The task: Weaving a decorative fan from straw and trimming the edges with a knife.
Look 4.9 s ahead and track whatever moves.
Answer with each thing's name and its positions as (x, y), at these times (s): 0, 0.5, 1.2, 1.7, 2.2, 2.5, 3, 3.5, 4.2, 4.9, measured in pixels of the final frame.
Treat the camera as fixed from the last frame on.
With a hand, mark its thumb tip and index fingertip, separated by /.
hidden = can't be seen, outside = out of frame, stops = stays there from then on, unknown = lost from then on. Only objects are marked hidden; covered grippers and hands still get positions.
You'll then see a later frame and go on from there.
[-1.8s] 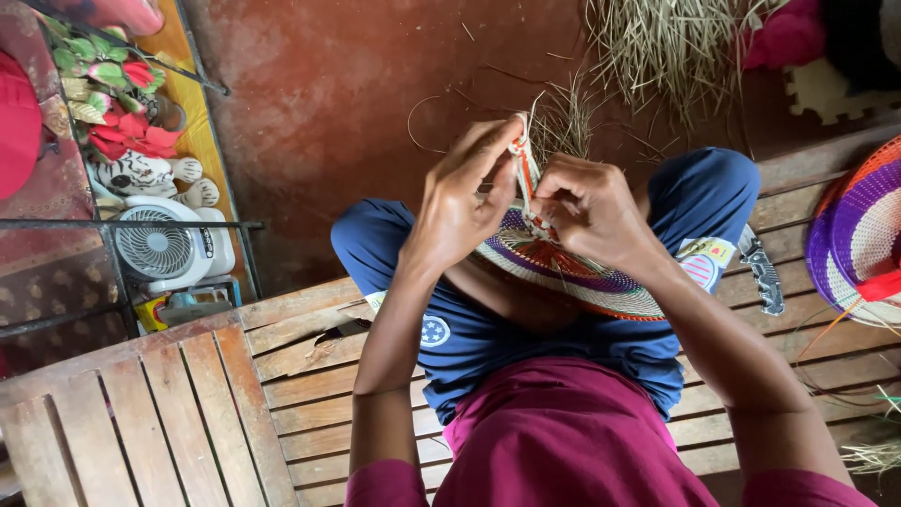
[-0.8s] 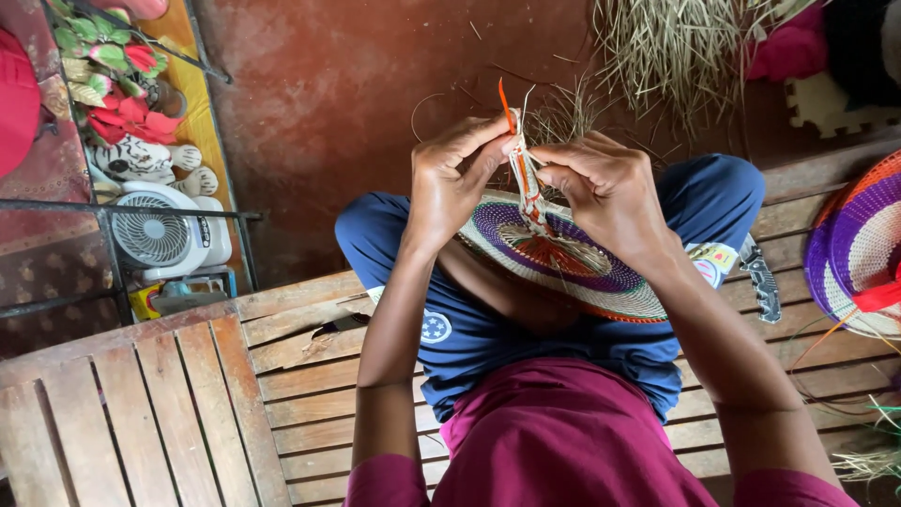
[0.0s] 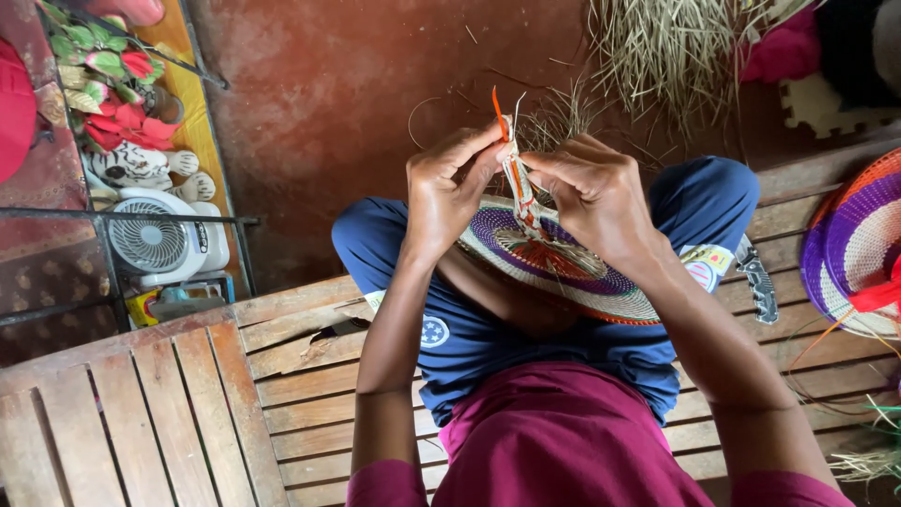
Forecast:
left hand: (503, 147)/(507, 119) (493, 149)/(496, 125) (482, 158)/(492, 138) (524, 185)/(519, 182) (520, 188)/(519, 182) (510, 195)/(507, 184) (493, 154)/(487, 152) (498, 147)/(489, 146) (507, 144)/(504, 144) (520, 142)/(517, 145)
right hand: (538, 167)/(517, 155) (521, 170)/(512, 163) (532, 156)/(514, 175) (519, 163)/(514, 171) (512, 169)/(508, 165) (515, 167)/(513, 165) (540, 148)/(522, 166) (559, 159)/(507, 160) (544, 167)/(530, 163) (556, 158)/(549, 154)

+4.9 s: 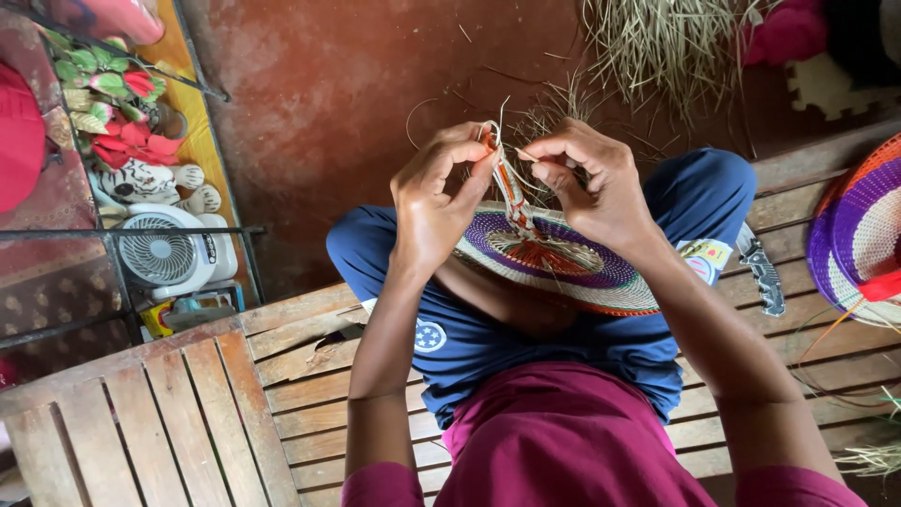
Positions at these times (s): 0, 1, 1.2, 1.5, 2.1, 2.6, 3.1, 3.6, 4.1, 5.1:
left hand: (494, 151)/(489, 154) (499, 152)/(492, 152) (496, 148)/(492, 148) (498, 148)/(494, 149) (495, 157)/(495, 152) (498, 159)/(499, 153) (501, 165)/(496, 155) (511, 160)/(513, 147) (516, 163)/(516, 151) (517, 150)/(518, 101)
right hand: (533, 163)/(526, 160) (540, 161)/(527, 159) (540, 164)/(525, 162) (536, 167)/(518, 164) (518, 170)/(516, 154) (508, 165)/(514, 161) (514, 162)/(513, 164) (540, 183)/(539, 182) (528, 173)/(530, 175) (626, 197)/(610, 196)

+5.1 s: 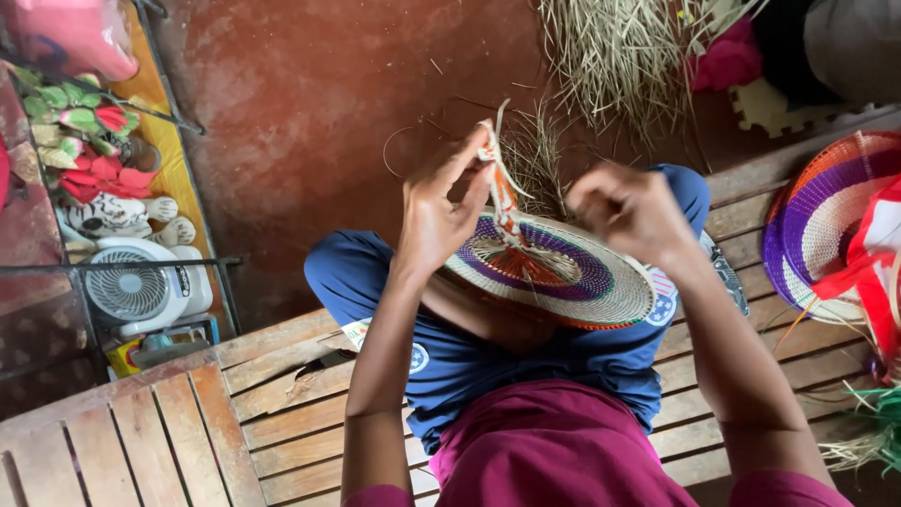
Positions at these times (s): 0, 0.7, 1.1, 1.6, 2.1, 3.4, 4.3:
round woven straw fan with braided handle: (527, 262) (508, 257) (517, 262) (518, 258) (516, 261) (512, 270) (520, 267)
left hand: (486, 167)/(484, 122) (479, 164)/(473, 118) (499, 167)/(503, 126) (504, 161)/(506, 118) (501, 161)/(506, 114) (496, 180)/(496, 142) (508, 181)/(508, 134)
right hand: (590, 208)/(575, 208) (526, 168)/(506, 148) (534, 170)/(517, 156) (528, 167)/(518, 154) (530, 168)/(518, 164) (515, 183)/(513, 177) (526, 168)/(527, 165)

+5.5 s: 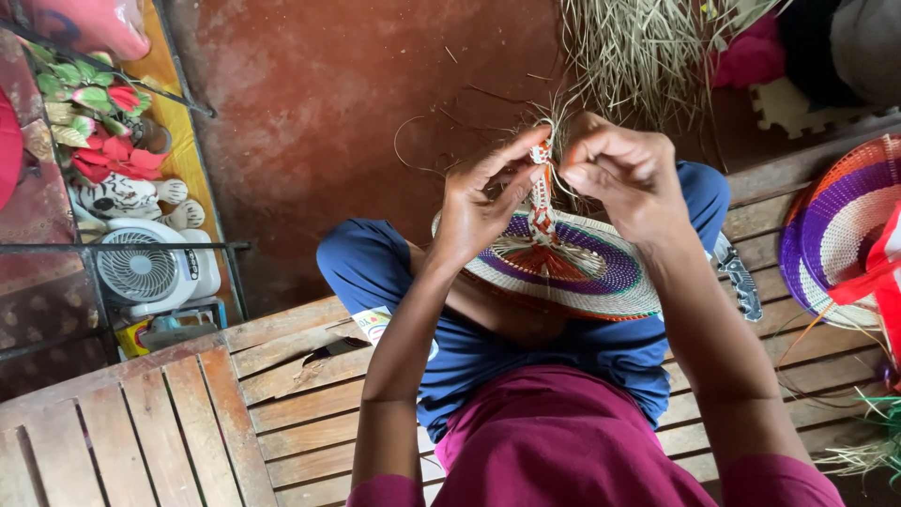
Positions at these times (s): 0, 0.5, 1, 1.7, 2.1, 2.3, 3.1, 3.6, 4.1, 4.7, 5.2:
right hand: (562, 170)/(562, 176) (540, 174)/(546, 172) (543, 181)/(556, 183) (547, 175)/(559, 172) (550, 169)/(563, 172) (541, 166)/(563, 171) (578, 170)/(561, 151) (577, 163)/(551, 155) (555, 165)/(545, 155) (543, 149)/(550, 151) (629, 111)/(600, 109)

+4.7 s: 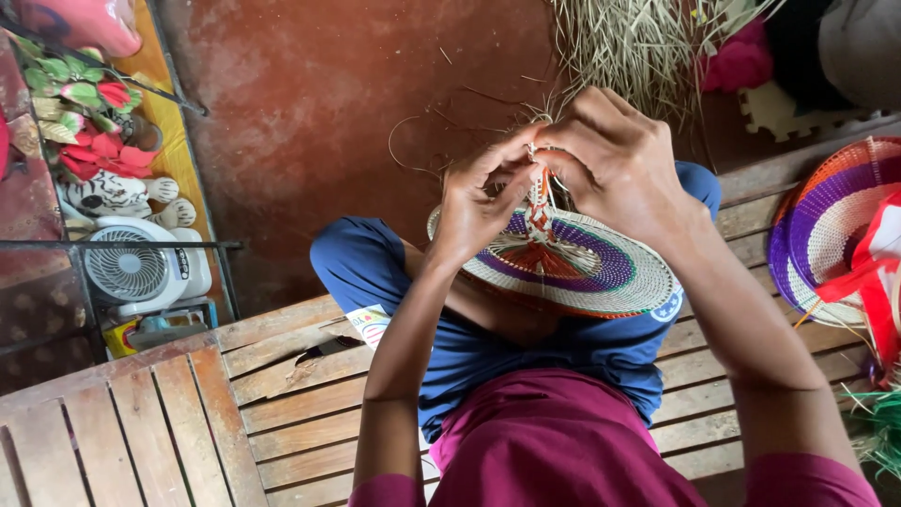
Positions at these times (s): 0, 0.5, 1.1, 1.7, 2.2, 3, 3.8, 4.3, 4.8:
left hand: (538, 171)/(537, 127) (544, 175)/(548, 130) (536, 153)/(540, 111) (544, 152)/(548, 122) (550, 154)/(562, 125) (546, 161)/(557, 128) (544, 163)/(551, 125) (530, 158)/(539, 147) (542, 174)/(551, 138)
right hand: (537, 143)/(544, 145) (621, 106)/(593, 103) (578, 146)/(558, 131) (565, 156)/(554, 140) (583, 149)/(564, 135) (575, 144)/(563, 147) (545, 160)/(546, 159) (541, 179)/(548, 192) (547, 176)/(558, 194)

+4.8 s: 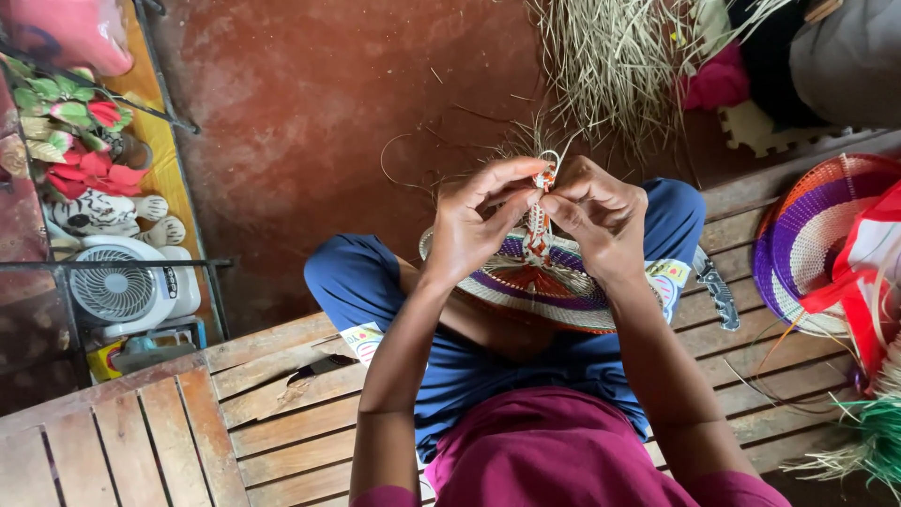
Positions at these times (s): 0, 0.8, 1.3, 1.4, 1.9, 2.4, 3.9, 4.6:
round woven straw fan with braided handle: (536, 276) (536, 278) (537, 281) (537, 281) (540, 281) (542, 282) (536, 272) (600, 244)
left hand: (535, 196)/(543, 162) (543, 200)/(550, 164) (540, 201)/(549, 170) (542, 201)/(550, 169) (544, 199)/(553, 170) (547, 199)/(560, 168) (527, 182)/(524, 173) (591, 138)/(586, 118)
right hand: (540, 198)/(551, 216) (546, 199)/(557, 219) (557, 192)/(561, 206) (553, 200)/(562, 208) (556, 193)/(562, 209) (555, 191)/(559, 207) (512, 235)/(535, 218) (603, 190)/(612, 182)

